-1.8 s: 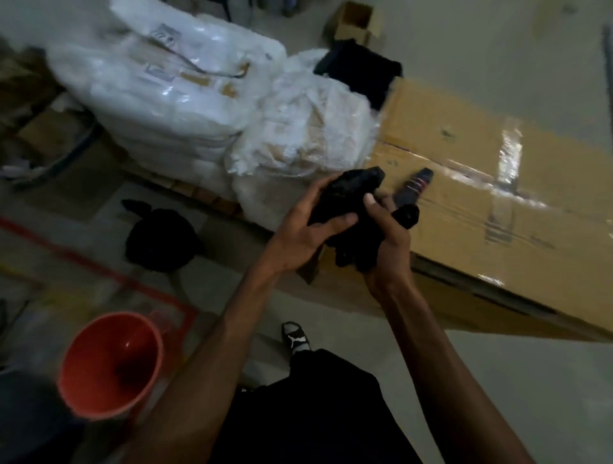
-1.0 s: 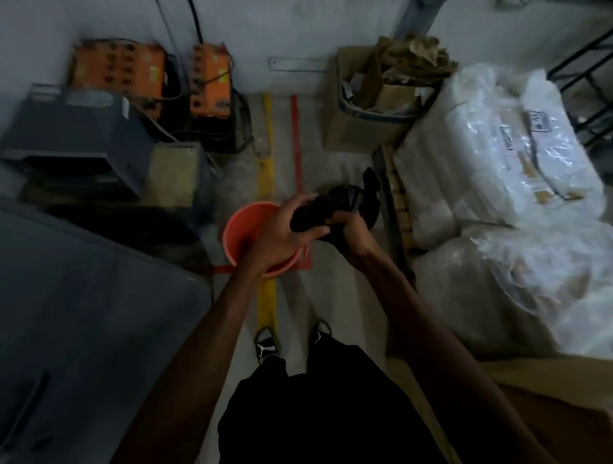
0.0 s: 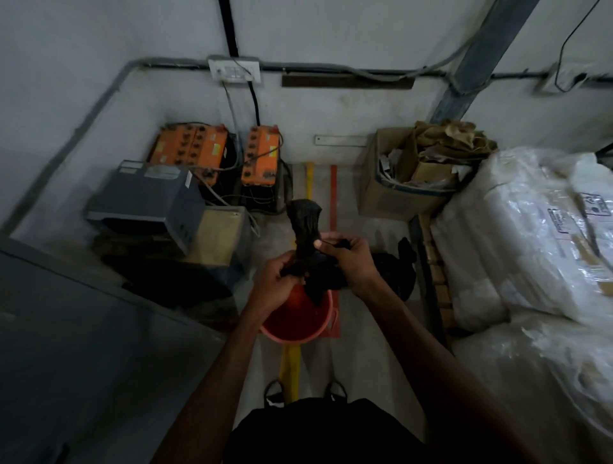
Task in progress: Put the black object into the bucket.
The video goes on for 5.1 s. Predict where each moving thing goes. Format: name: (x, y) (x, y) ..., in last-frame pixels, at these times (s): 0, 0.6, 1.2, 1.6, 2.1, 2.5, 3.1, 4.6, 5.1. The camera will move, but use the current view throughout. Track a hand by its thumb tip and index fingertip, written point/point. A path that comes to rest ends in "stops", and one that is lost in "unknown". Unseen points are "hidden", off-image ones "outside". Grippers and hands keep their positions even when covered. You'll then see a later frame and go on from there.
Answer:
black plastic bag: (312, 258) (312, 248) (286, 249) (303, 261) (288, 269) (294, 296) (293, 289) (305, 316) (326, 305)
left hand: (304, 280)/(311, 258) (289, 236)/(294, 246) (248, 232)/(267, 230) (324, 236)/(305, 188) (277, 235)/(277, 225) (301, 242)/(305, 215) (304, 243)/(306, 240) (262, 239)/(273, 228) (251, 264)/(260, 266)
right hand: (318, 244)/(321, 245) (333, 202)/(327, 201) (334, 217)/(333, 225) (309, 211)/(304, 215) (348, 227)/(344, 221) (326, 227)/(318, 222) (372, 228)/(362, 225) (365, 270)/(357, 271) (353, 274)/(353, 266)

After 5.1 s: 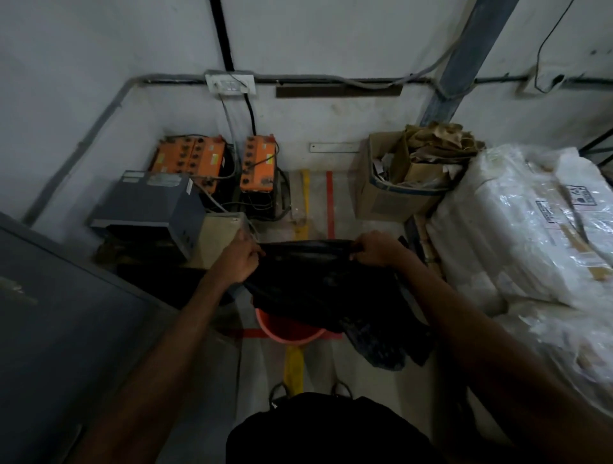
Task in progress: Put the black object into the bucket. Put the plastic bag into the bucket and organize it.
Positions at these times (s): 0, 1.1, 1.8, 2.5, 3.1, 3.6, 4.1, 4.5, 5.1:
black plastic bag: (328, 292) (295, 286) (296, 297) (292, 297) (290, 300) (288, 307) (293, 303) stops
left hand: (254, 256)/(263, 258) (258, 275)/(258, 261) (273, 290)/(270, 273) (269, 290)/(264, 283) (252, 313)/(252, 307) (256, 324)/(250, 316) (261, 328)/(262, 325) (279, 319)/(279, 308) (304, 303)/(306, 296)
right hand: (351, 261)/(351, 255) (320, 278)/(321, 256) (316, 277)/(318, 264) (310, 287)/(315, 274) (284, 334)/(278, 323) (290, 346)/(294, 329) (314, 332)/(326, 318) (325, 313)/(335, 311) (322, 292)/(330, 287)

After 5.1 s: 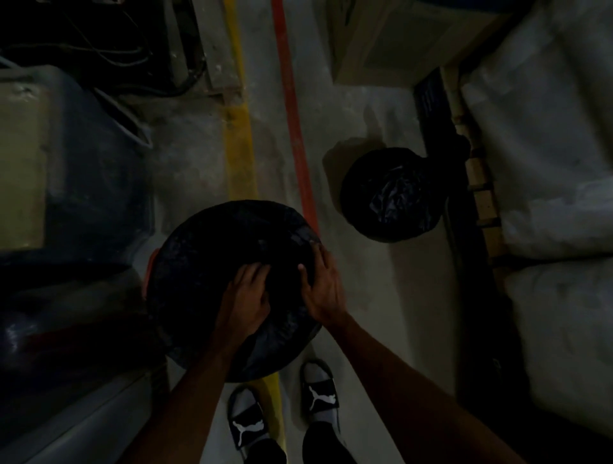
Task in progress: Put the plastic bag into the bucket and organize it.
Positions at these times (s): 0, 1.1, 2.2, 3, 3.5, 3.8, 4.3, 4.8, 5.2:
black plastic bag: (235, 285) (247, 292) (237, 289) (240, 292) (238, 292) (240, 292) (250, 290) (247, 291) (239, 290)
left hand: (264, 291)/(266, 270) (205, 216)/(196, 212) (178, 318)/(142, 315) (179, 338)/(167, 336) (191, 357)/(185, 352) (208, 350)/(207, 311) (216, 291)/(215, 259) (246, 357)/(231, 331) (216, 313)/(204, 284)
right hand: (301, 263)/(315, 243) (254, 202)/(265, 197) (306, 290)/(324, 284) (317, 305)/(315, 315) (315, 309)/(334, 312) (284, 331)/(303, 327) (273, 276)/(272, 246) (275, 343)/(280, 313) (311, 283)/(334, 267)

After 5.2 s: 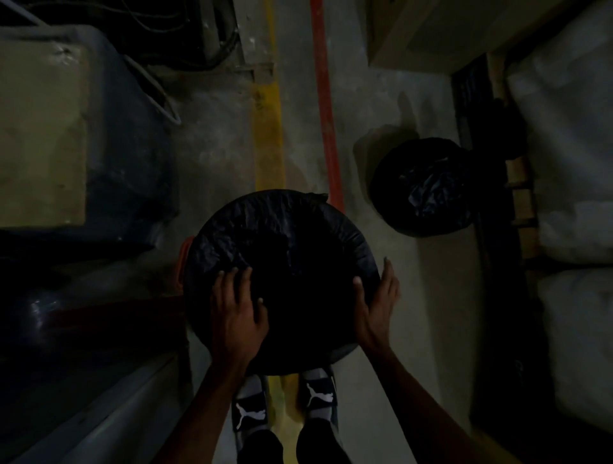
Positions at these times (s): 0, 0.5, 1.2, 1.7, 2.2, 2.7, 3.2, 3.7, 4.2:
left hand: (257, 302)/(246, 272) (238, 298)/(221, 260) (217, 260)/(190, 240) (224, 232)/(200, 214) (199, 287)/(176, 281) (218, 349)/(232, 341) (221, 319)/(189, 307) (271, 344)/(264, 334) (257, 278)/(247, 262)
right hand: (359, 276)/(381, 261) (347, 246)/(365, 233) (355, 229)/(349, 243) (337, 210)/(339, 204) (365, 285)/(369, 277) (366, 334)/(343, 328) (358, 282)/(366, 279) (312, 321)/(314, 301) (307, 267)/(311, 252)

